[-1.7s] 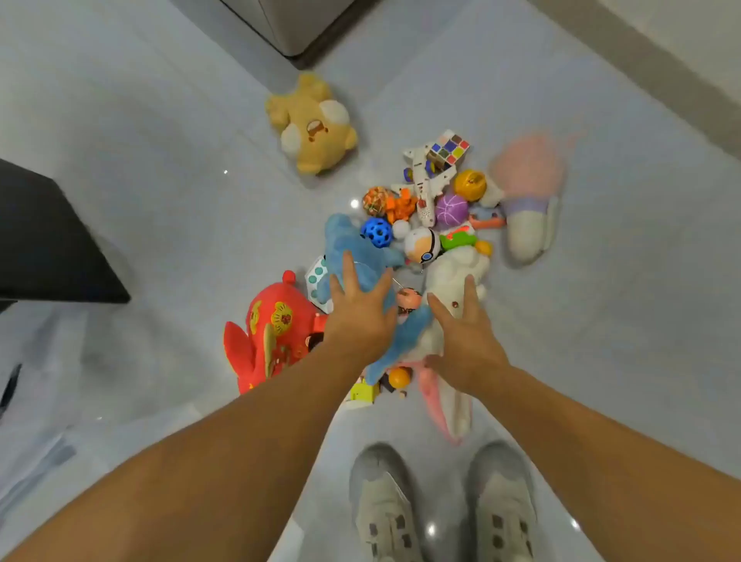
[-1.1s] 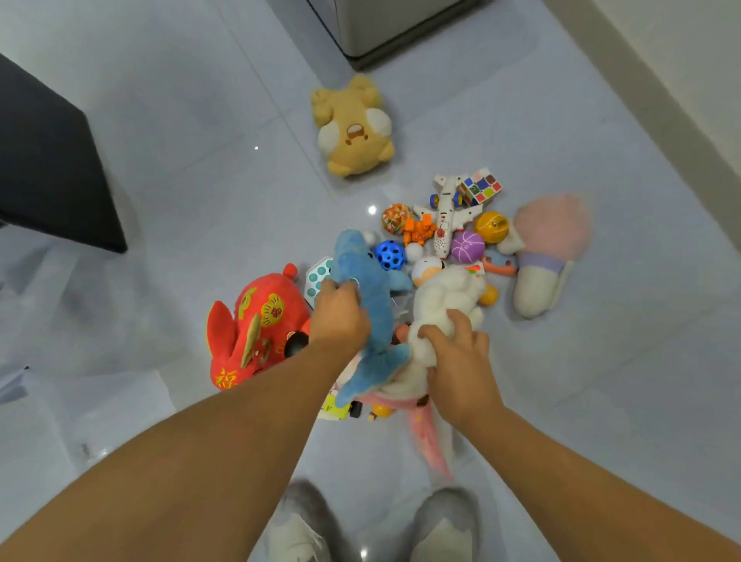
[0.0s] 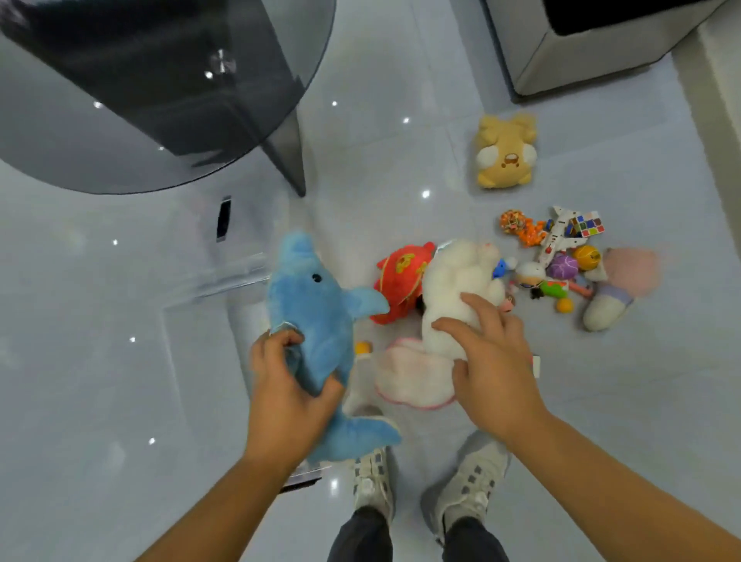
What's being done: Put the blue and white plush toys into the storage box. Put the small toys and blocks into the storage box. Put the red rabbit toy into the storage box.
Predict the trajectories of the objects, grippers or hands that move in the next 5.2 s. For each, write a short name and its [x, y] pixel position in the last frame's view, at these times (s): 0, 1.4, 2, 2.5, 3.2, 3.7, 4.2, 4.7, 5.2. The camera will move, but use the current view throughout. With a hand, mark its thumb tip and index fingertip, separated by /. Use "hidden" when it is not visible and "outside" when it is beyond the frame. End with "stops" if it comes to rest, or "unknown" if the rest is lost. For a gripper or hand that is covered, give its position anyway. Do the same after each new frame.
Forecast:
blue dolphin plush: [315, 330] [248, 336] stops
white plush with pink hat: [449, 319] [283, 344] stops
small orange ball: [464, 356] [464, 356] [464, 356] [460, 352] [371, 390] [258, 412] [283, 419] stops
small white ball: hidden [446, 332] [446, 332] [447, 330] [348, 367] [256, 394] [251, 410] stops
multicolored block cube: hidden [516, 359] [499, 348] [496, 330] [424, 406] [306, 423] [320, 413] stops
peach printed egg toy: [522, 309] [522, 309] [522, 309] [517, 306] [430, 360] [297, 384] [302, 401] stops
yellow-green block: [444, 349] [444, 349] [432, 346] [423, 345] hidden hidden [262, 425] stops
small white block: hidden hidden hidden hidden hidden [431, 357] [431, 357] [431, 357] [445, 348]
left hand: [337, 378]/[306, 339] [437, 343]/[431, 318] [482, 369]/[464, 324] [462, 354]/[453, 339] [385, 389]/[371, 376] [270, 417]/[255, 399] [377, 395]/[365, 369] [393, 359]/[364, 339] [420, 350]/[408, 331]
right hand: [468, 374]/[435, 332] [512, 359]/[520, 331] [500, 358]/[511, 339] [492, 347]/[502, 319] [414, 437]/[423, 391] [292, 454]/[289, 412] [418, 395]/[411, 371] [423, 364]/[435, 345] [446, 352]/[451, 346]

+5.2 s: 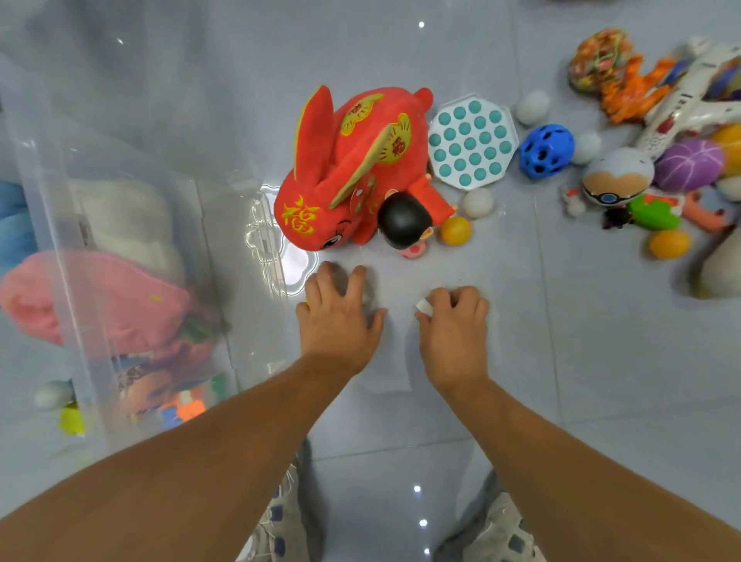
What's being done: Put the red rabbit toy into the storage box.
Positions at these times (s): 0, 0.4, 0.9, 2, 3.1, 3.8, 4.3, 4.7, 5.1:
red rabbit plush: [353, 168] [353, 168] [353, 168] [353, 168] [353, 168] [353, 168] [353, 168] [325, 166] outside
small orange ball: [455, 231] [455, 231] [455, 231] [455, 231] [455, 231] [394, 364] [404, 303] [373, 336] outside
small white ball: [477, 203] [477, 202] [447, 221] [362, 267] [64, 381] stops
black-haired doll in red: [411, 216] [411, 216] [410, 215] [379, 257] [379, 257] [379, 257] [385, 256] [353, 281] outside
small white block: [425, 307] [468, 225] hidden [311, 322] [97, 391] stops
small pink round toy: [413, 248] [413, 248] hidden [241, 313] [72, 361] stops
left hand: [378, 308]/[360, 271] [414, 298]/[412, 281] [442, 257]/[432, 223] [212, 393]/[196, 348] [316, 456]/[314, 416] [390, 377]/[385, 351] [404, 316]/[406, 263] [378, 352]/[371, 302] outside
right hand: [426, 314]/[437, 305] [467, 231]/[476, 217] [439, 260]/[438, 227] [254, 355]/[261, 325] [505, 485]/[487, 453] [505, 289]/[493, 272] [362, 207]/[353, 206] [325, 202]/[324, 198] [76, 165]/[116, 159]

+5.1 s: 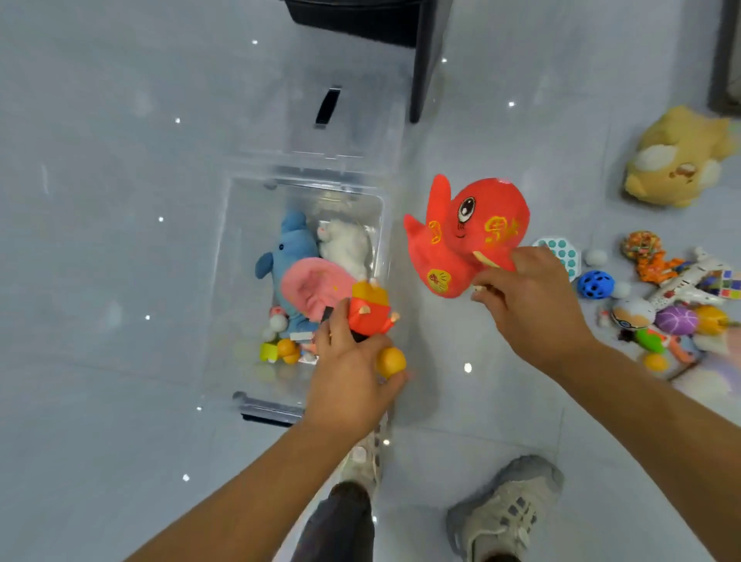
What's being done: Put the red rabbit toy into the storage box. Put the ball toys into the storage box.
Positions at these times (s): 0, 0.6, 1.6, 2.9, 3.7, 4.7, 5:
red rabbit plush: [467, 235] [308, 263] hidden hidden [321, 260] stops
blue perforated ball: [595, 285] [595, 285] [595, 285] [575, 286] [518, 298] [290, 319] [290, 319]
small orange ball: [391, 362] [305, 364] hidden hidden hidden hidden hidden
small white ball: [595, 258] [595, 258] [595, 258] [577, 256] [511, 259] hidden hidden
small white ball: [622, 290] [622, 290] [622, 290] [622, 284] [605, 267] hidden hidden
black-haired doll in red: [364, 313] [281, 350] hidden hidden [370, 349] stops
white egg toy with face: [633, 314] [633, 314] [633, 314] hidden [597, 314] hidden hidden
left hand: [409, 374]/[395, 350] [291, 368]/[280, 325] [606, 317]/[611, 258] [583, 298]/[581, 270] [572, 315]/[535, 273] [375, 317]/[356, 268] [564, 304]/[552, 250]
right hand: [480, 288]/[483, 286] [334, 322]/[327, 320] [643, 327]/[667, 290] [591, 311]/[610, 284] [582, 331]/[581, 271] [418, 341]/[409, 332] [614, 350]/[594, 326]

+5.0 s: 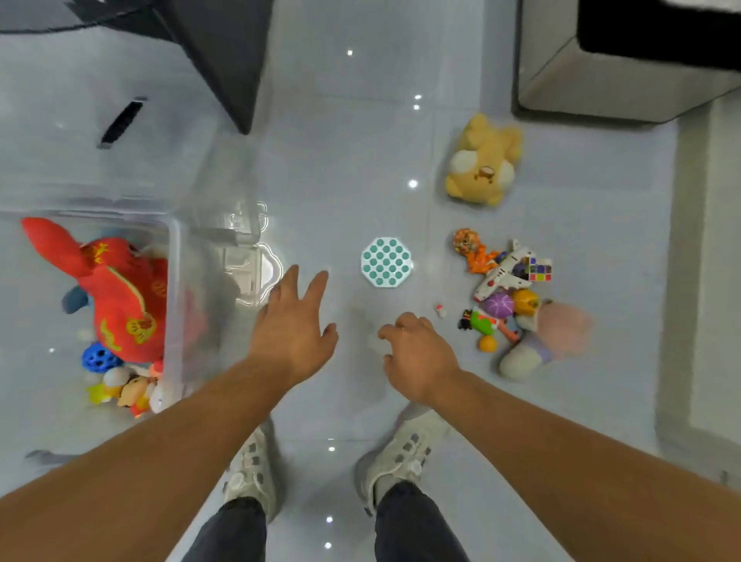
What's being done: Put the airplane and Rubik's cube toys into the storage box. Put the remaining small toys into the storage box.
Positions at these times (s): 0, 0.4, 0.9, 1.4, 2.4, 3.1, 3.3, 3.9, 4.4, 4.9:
white toy airplane: [506, 271] [506, 271] [506, 271] [509, 264] [435, 246] outside [15, 354] [84, 351] stops
white-edged Rubik's cube: [538, 270] [538, 270] [538, 270] [532, 266] [524, 272] [94, 322] [85, 364] hidden hidden hidden
purple ball: [498, 305] [498, 305] [498, 305] [503, 304] [439, 308] [51, 382] [67, 393] hidden hidden hidden
yellow mini basketball: [526, 302] [526, 302] [526, 302] [521, 297] [515, 311] [76, 385] [71, 421] hidden hidden hidden
multicolored woven ball: [467, 241] [467, 241] [467, 241] [467, 241] [467, 241] [467, 241] [467, 241] [467, 241] [467, 241] [410, 131]
orange toy tiger: [482, 261] [482, 261] [482, 261] [482, 261] [482, 261] [482, 261] [482, 261] [482, 261] [482, 261] [468, 253]
left hand: [334, 317]/[321, 264] [462, 322]/[459, 274] [506, 324]/[515, 283] [505, 308]/[515, 285] [448, 326]/[444, 283] [62, 403]/[41, 353] [60, 419]/[39, 361] [317, 264]/[301, 215] [396, 175]/[401, 141] [408, 168]/[397, 156]
right hand: [391, 352]/[381, 330] [520, 347]/[527, 317] [521, 309]/[541, 277] [512, 310]/[515, 271] [506, 335]/[506, 287] [85, 406]/[38, 351] [93, 430]/[34, 388] [390, 309]/[395, 262] [460, 276]/[474, 242] [444, 272]/[452, 254]

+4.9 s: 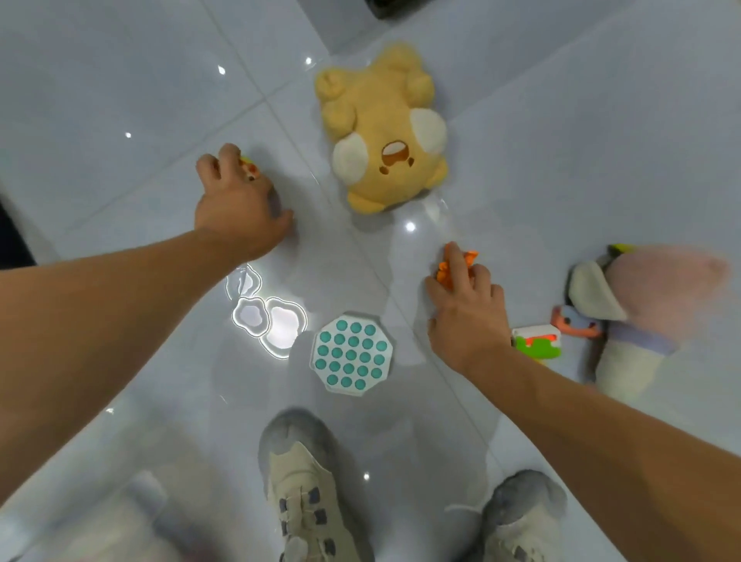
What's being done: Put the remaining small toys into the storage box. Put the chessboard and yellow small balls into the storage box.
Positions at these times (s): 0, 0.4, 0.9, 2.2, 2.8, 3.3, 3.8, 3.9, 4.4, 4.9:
multicolored woven ball: [244, 172] [421, 312] [469, 324] outside outside outside stops
orange toy tiger: [455, 267] [505, 261] [530, 307] [413, 546] hidden hidden hidden hidden hidden hidden
green and white toy: [536, 342] [528, 344] [518, 347] outside outside hidden hidden hidden hidden hidden
small orange ball: [550, 386] [550, 386] [550, 386] [550, 386] [550, 386] [550, 386] [550, 386] [550, 386] [544, 370] [537, 354]
tiny red and white figure: [465, 366] [465, 366] hidden outside hidden hidden hidden hidden hidden hidden
tiny black figure: [510, 357] [510, 357] [509, 360] outside outside hidden hidden hidden hidden hidden
left hand: [291, 214]/[266, 207] [446, 377]/[431, 337] [465, 362]/[463, 351] outside outside outside outside/[453, 495] [494, 524]/[462, 450] [399, 395]/[377, 314] [382, 381]/[379, 310]
right hand: [439, 320]/[434, 283] [507, 324]/[497, 283] [519, 385]/[497, 340] outside outside outside outside/[603, 490] [612, 534]/[594, 446] [548, 400]/[542, 346] [559, 367]/[556, 348]

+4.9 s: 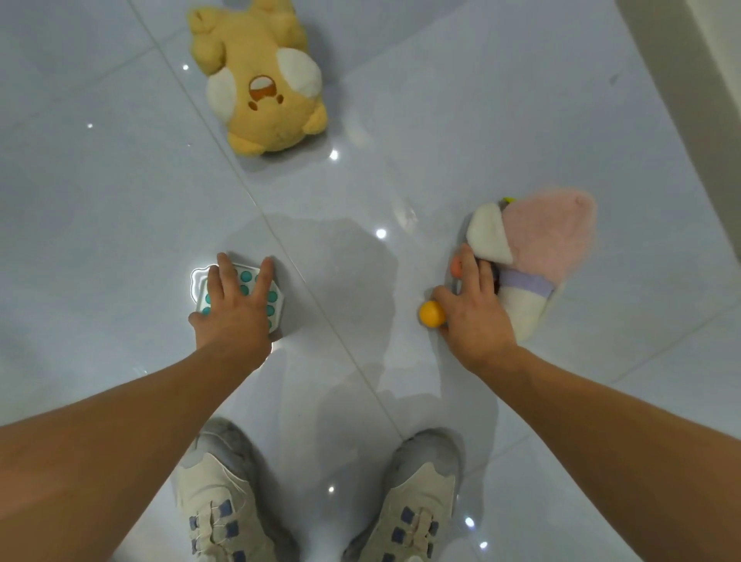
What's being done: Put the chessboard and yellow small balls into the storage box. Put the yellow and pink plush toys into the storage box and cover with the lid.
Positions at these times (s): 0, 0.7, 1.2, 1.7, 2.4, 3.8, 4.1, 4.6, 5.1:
yellow plush: [261, 76] [261, 76] [261, 76] [261, 76] [261, 76] [261, 76] [264, 77] [295, 151] outside
pink and white plush: [538, 249] [538, 249] [538, 249] [538, 249] [538, 249] [538, 249] [529, 227] [488, 189] outside
white octagonal board with teal dots: [241, 299] [270, 320] [260, 354] outside outside hidden hidden hidden hidden
small orange ball: [432, 313] [387, 302] [379, 336] [253, 491] outside hidden hidden hidden hidden
blue and coral toy: [465, 268] [403, 271] hidden hidden outside hidden hidden hidden hidden
left hand: [273, 335]/[265, 258] [305, 349]/[289, 279] [297, 378]/[276, 306] [123, 560]/[10, 421] outside [279, 230]/[240, 118] [296, 146]/[292, 52] [321, 209]/[302, 112] outside
right hand: [450, 324]/[446, 305] [385, 319]/[392, 292] [389, 342]/[392, 325] [293, 516]/[282, 462] outside [523, 280]/[555, 212] [481, 254]/[510, 210] [463, 215]/[468, 186] outside

